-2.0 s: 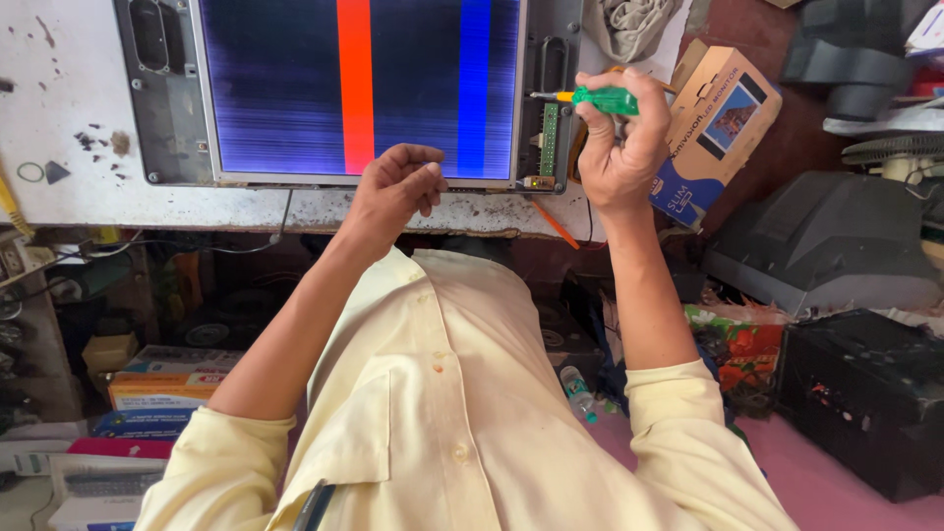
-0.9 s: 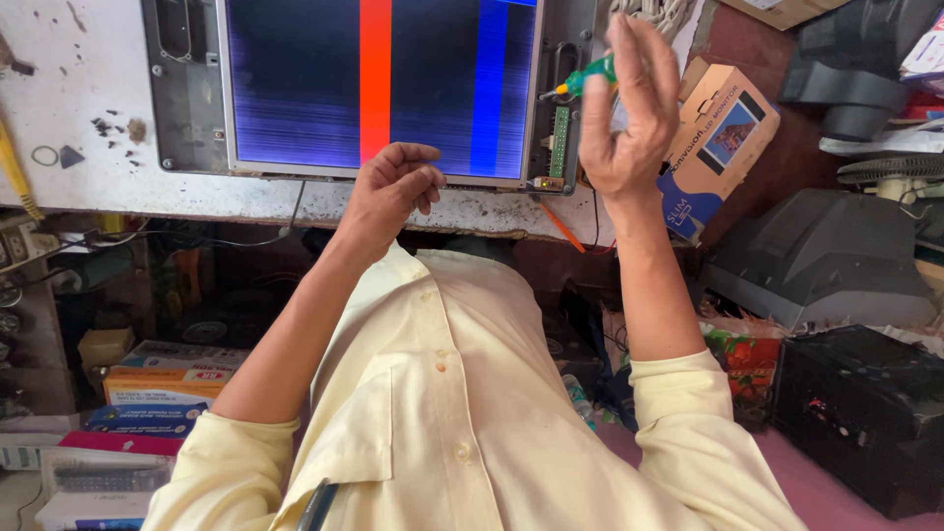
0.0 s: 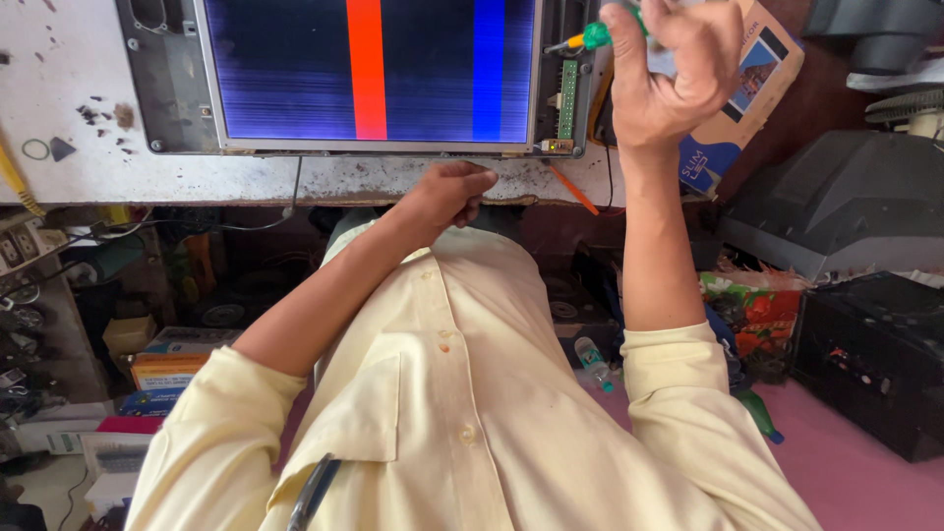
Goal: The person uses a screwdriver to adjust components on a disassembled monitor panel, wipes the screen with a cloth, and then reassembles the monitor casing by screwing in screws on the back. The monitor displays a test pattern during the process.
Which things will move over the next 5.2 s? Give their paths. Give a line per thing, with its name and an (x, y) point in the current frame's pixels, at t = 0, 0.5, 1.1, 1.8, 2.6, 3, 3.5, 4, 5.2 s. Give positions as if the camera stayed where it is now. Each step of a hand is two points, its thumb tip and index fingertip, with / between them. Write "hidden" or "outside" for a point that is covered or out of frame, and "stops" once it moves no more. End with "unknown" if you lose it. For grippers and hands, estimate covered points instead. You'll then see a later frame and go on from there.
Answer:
green-handled screwdriver: (593, 35) (592, 39) (595, 39) (585, 39) (582, 34) (625, 22) (677, 169) (657, 186) (636, 164)
left hand: (492, 173)/(490, 186) (507, 152)/(495, 175) (508, 159)/(494, 178) (502, 161)/(486, 174) (501, 160)/(485, 174) (498, 182)/(501, 185) (510, 141)/(515, 148) (524, 167)/(530, 164) (508, 169)/(513, 163)
right hand: (605, 13)/(640, 5) (619, 13)/(643, 41) (612, 12)/(644, 37) outside/(639, 30) (604, 1)/(628, 29) (614, 21)/outside (693, 174)/(798, 166) (670, 189)/(757, 178) (631, 171)/(710, 149)

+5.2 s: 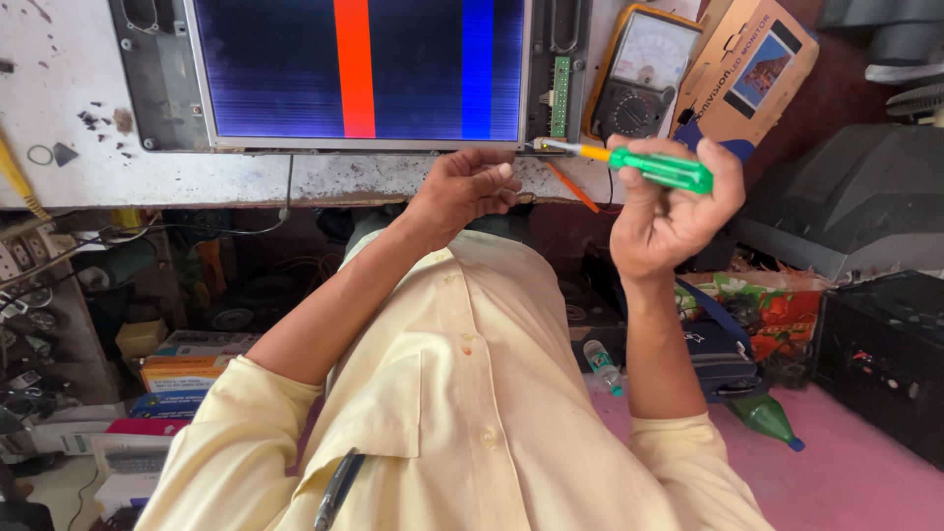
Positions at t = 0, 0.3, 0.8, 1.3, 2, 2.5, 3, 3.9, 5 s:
green-handled screwdriver: (627, 159) (601, 129) (576, 121) (561, 108) (557, 113) (584, 92) (511, 97) (498, 116) (515, 79)
small screw: (529, 143) (532, 119) (520, 123) (509, 125) hidden hidden hidden hidden hidden
left hand: (503, 169)/(508, 163) (485, 170)/(492, 173) (481, 164)/(488, 164) (476, 154)/(492, 156) (473, 147)/(493, 152) (462, 130)/(493, 145) (433, 111)/(473, 125) (441, 129)/(468, 135) (453, 122)/(485, 133)
right hand: (622, 166)/(701, 142) (598, 133)/(656, 101) (568, 126)/(613, 88) (573, 105)/(592, 58) (571, 106)/(592, 85) (568, 82)/(614, 96) (522, 65)/(565, 76) (494, 100)/(546, 103) (528, 60)/(564, 78)

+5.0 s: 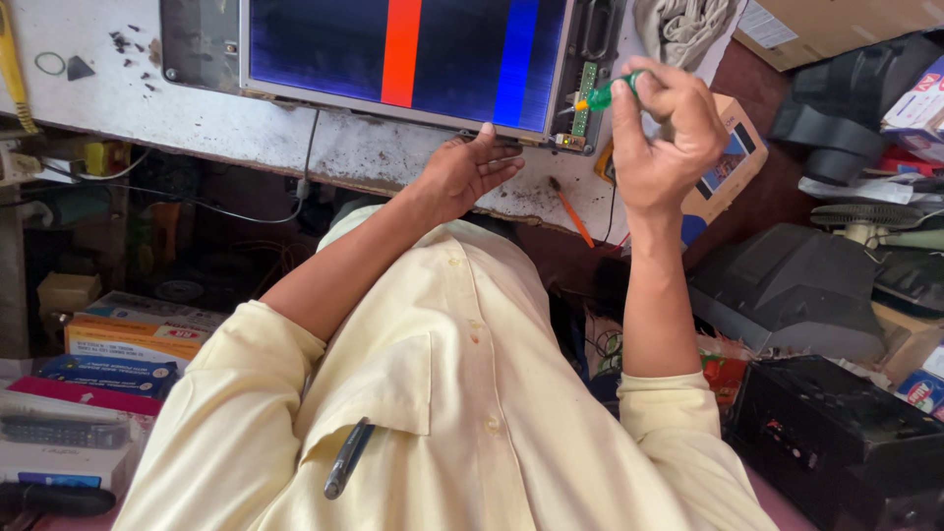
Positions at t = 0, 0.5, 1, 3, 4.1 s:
green-handled screwdriver: (599, 97) (602, 91) (557, 41) outside (667, 198)
yellow and black monitor bezel: hidden hidden outside outside (472, 174)
left hand: (486, 125)/(508, 143) (489, 130)/(510, 141) outside unknown
right hand: (617, 85)/(643, 108) (603, 84)/(653, 47) (529, 35)/(535, 6) outside (642, 178)/(648, 190)

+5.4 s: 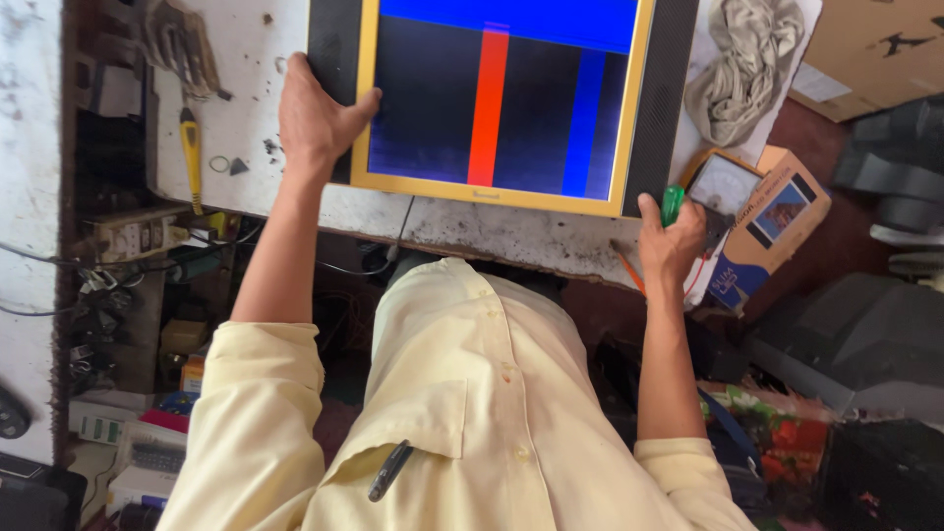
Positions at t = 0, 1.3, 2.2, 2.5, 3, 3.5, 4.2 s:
green-handled screwdriver: (670, 209) (691, 195) (695, 119) (697, 122) (509, 97) (454, 49) (819, 142)
LCD monitor with dark grey back casing: (499, 81) (495, 90) (502, 91) (482, 101) (291, 118) (329, 138) (592, 126)
yellow and black monitor bezel: (485, 195) (486, 194) (492, 203) (480, 224) (347, 271) (370, 245) (827, 54)
left hand: (375, 97)/(313, 71) (356, 130)/(335, 122) (357, 25)/(357, 50) (322, 57)/(285, 55) (249, 124)/(215, 114) (302, 140)/(273, 123) (780, 168)/(767, 150)
right hand: (642, 199)/(667, 202) (665, 176)/(669, 192) (677, 77)/(685, 92) (675, 85)/(685, 96) (492, 59)/(486, 76) (431, 60)/(433, 55) (715, 133)/(716, 119)

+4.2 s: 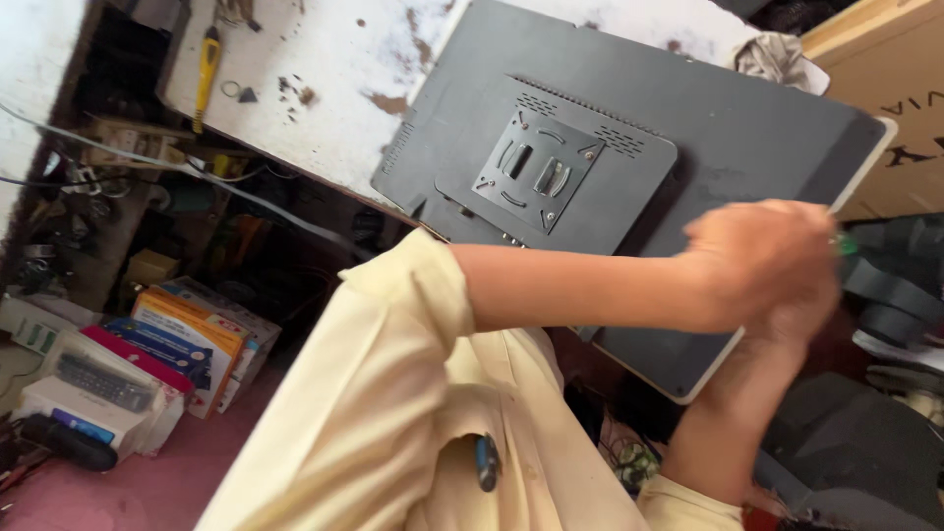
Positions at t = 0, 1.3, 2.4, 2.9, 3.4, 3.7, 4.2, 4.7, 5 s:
green-handled screwdriver: (844, 246) (684, 166) (596, 146) (396, 152) (357, 85) outside outside (442, 31) (426, 39)
LCD monitor with dark grey back casing: (619, 177) (524, 123) (585, 88) stops
yellow and black monitor bezel: (863, 165) hidden hidden hidden (422, 54) stops
left hand: (808, 264)/(799, 244) (380, 131)/(328, 120) (307, 148)/(301, 142) (313, 138)/(303, 138) (247, 166)/(248, 171) (247, 171)/(249, 173) (265, 174)/(265, 164) (271, 166)/(272, 158) (278, 163)/(277, 152)
right hand: (745, 214)/(747, 201) (658, 136)/(672, 155) (577, 153)/(583, 142) (386, 153)/(389, 135) (348, 82)/(356, 89) outside outside (417, 42)/(425, 49) (410, 52)/(421, 42)

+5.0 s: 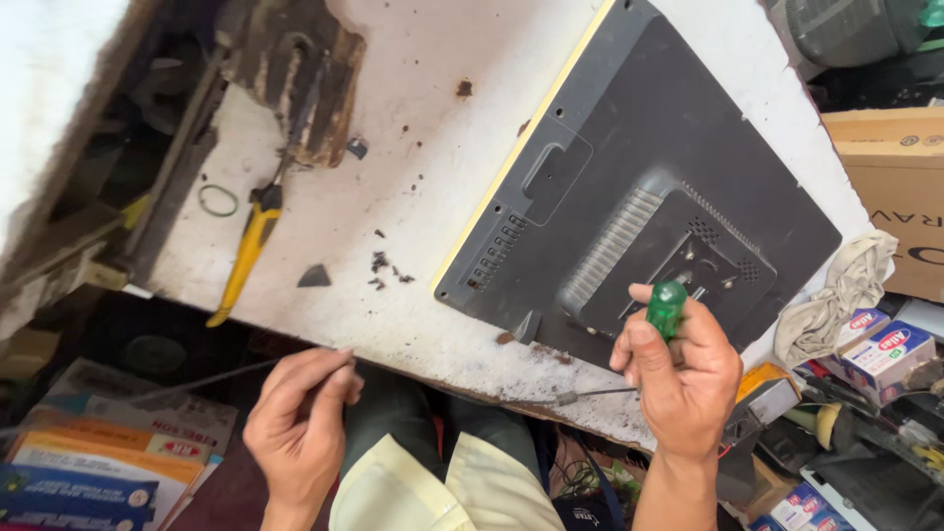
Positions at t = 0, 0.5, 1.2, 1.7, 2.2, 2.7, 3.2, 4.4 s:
green-handled screwdriver: (664, 313) (688, 346) (711, 514) outside (595, 469) (564, 433) (562, 445) (565, 466)
small screw: hidden hidden (535, 418) (560, 451) (510, 455) (495, 427) (497, 436) hidden
left hand: (344, 371)/(345, 356) (384, 352)/(384, 339) (521, 438)/(527, 423) (548, 456)/(556, 447) (472, 422)/(440, 375) (447, 410)/(430, 378) (445, 390)/(427, 363) (425, 331)/(425, 330)
right hand: (636, 321)/(639, 291) (675, 342)/(713, 321) (728, 524)/(846, 509) outside (580, 460)/(648, 480) (545, 424)/(595, 441) (535, 431)/(589, 457) (581, 466)/(610, 462)

